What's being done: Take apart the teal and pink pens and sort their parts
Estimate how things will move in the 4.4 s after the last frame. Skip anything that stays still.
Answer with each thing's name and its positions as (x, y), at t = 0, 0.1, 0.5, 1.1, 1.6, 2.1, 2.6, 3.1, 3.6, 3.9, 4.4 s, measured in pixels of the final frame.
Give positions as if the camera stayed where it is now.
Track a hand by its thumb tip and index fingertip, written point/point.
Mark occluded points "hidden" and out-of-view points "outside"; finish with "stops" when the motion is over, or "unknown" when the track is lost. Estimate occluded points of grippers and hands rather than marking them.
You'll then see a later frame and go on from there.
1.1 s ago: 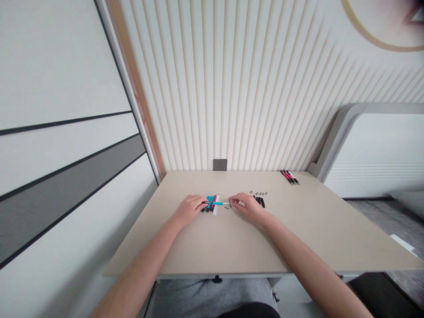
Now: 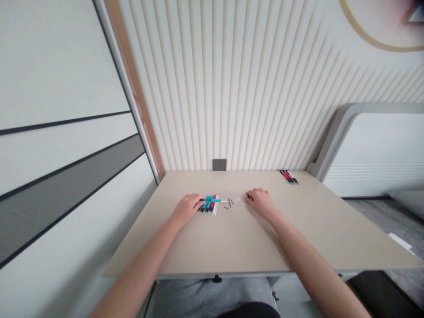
black pen grip: hidden hidden (249, 195) (239, 194) (236, 193) (236, 193) (236, 193) (240, 191) (239, 189) (237, 190) (230, 197)
right hand: (248, 197)/(246, 196) (248, 196)/(246, 195) (248, 197)/(248, 197) (241, 192)/(240, 190) (240, 193)/(239, 190) (240, 194)/(239, 191) (240, 194)/(239, 191) (243, 189)/(241, 186) (243, 190)/(242, 187) (242, 191)/(241, 188) (235, 199)/(235, 195)

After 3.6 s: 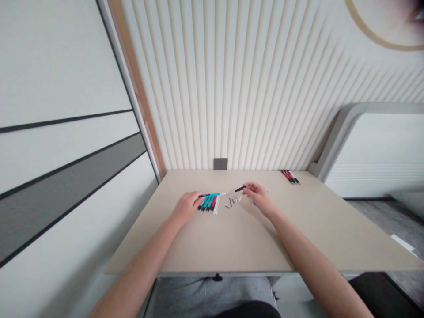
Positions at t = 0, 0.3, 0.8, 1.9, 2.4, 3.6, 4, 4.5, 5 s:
teal pen: (213, 194) (213, 194) (215, 199) stops
black pen grip: (240, 189) (238, 190) (232, 196) (229, 203) stops
silver pen tip: hidden hidden hidden (251, 192) (251, 192) (251, 192) (252, 190) (252, 188) (242, 195)
right hand: (244, 189)/(243, 186) (243, 191)/(242, 188) (236, 199)/(236, 195) (234, 200)/(235, 212) (234, 199)/(238, 214) (232, 205)/(230, 205) (237, 197)/(236, 200) (253, 190)/(251, 190) (243, 193)/(242, 194)

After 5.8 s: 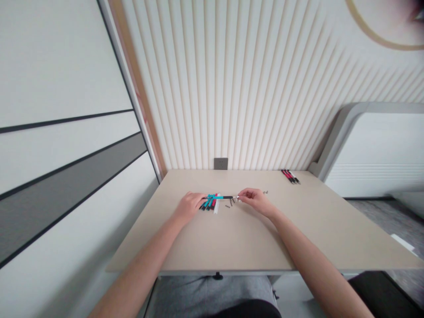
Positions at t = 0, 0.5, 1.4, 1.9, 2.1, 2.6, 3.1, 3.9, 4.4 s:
left hand: (207, 201)/(208, 199) (208, 202)/(208, 200) (207, 202)/(208, 200) (208, 203)/(208, 202) (208, 203)/(208, 201) (208, 203)/(208, 202) (209, 203)/(206, 201) (209, 203)/(202, 207) (207, 201)/(202, 202)
right hand: (240, 198)/(239, 198) (236, 201)/(234, 202) (235, 202)/(233, 201) (235, 203)/(238, 213) (235, 205)/(232, 203) stops

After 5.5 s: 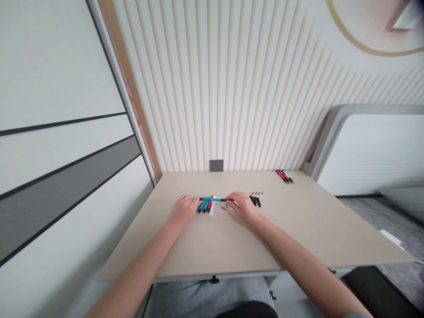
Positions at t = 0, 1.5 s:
teal pen: (214, 200) (296, 175)
black pen grip: (224, 201) (303, 180)
right hand: (227, 202)/(225, 202) (305, 181)/(303, 182)

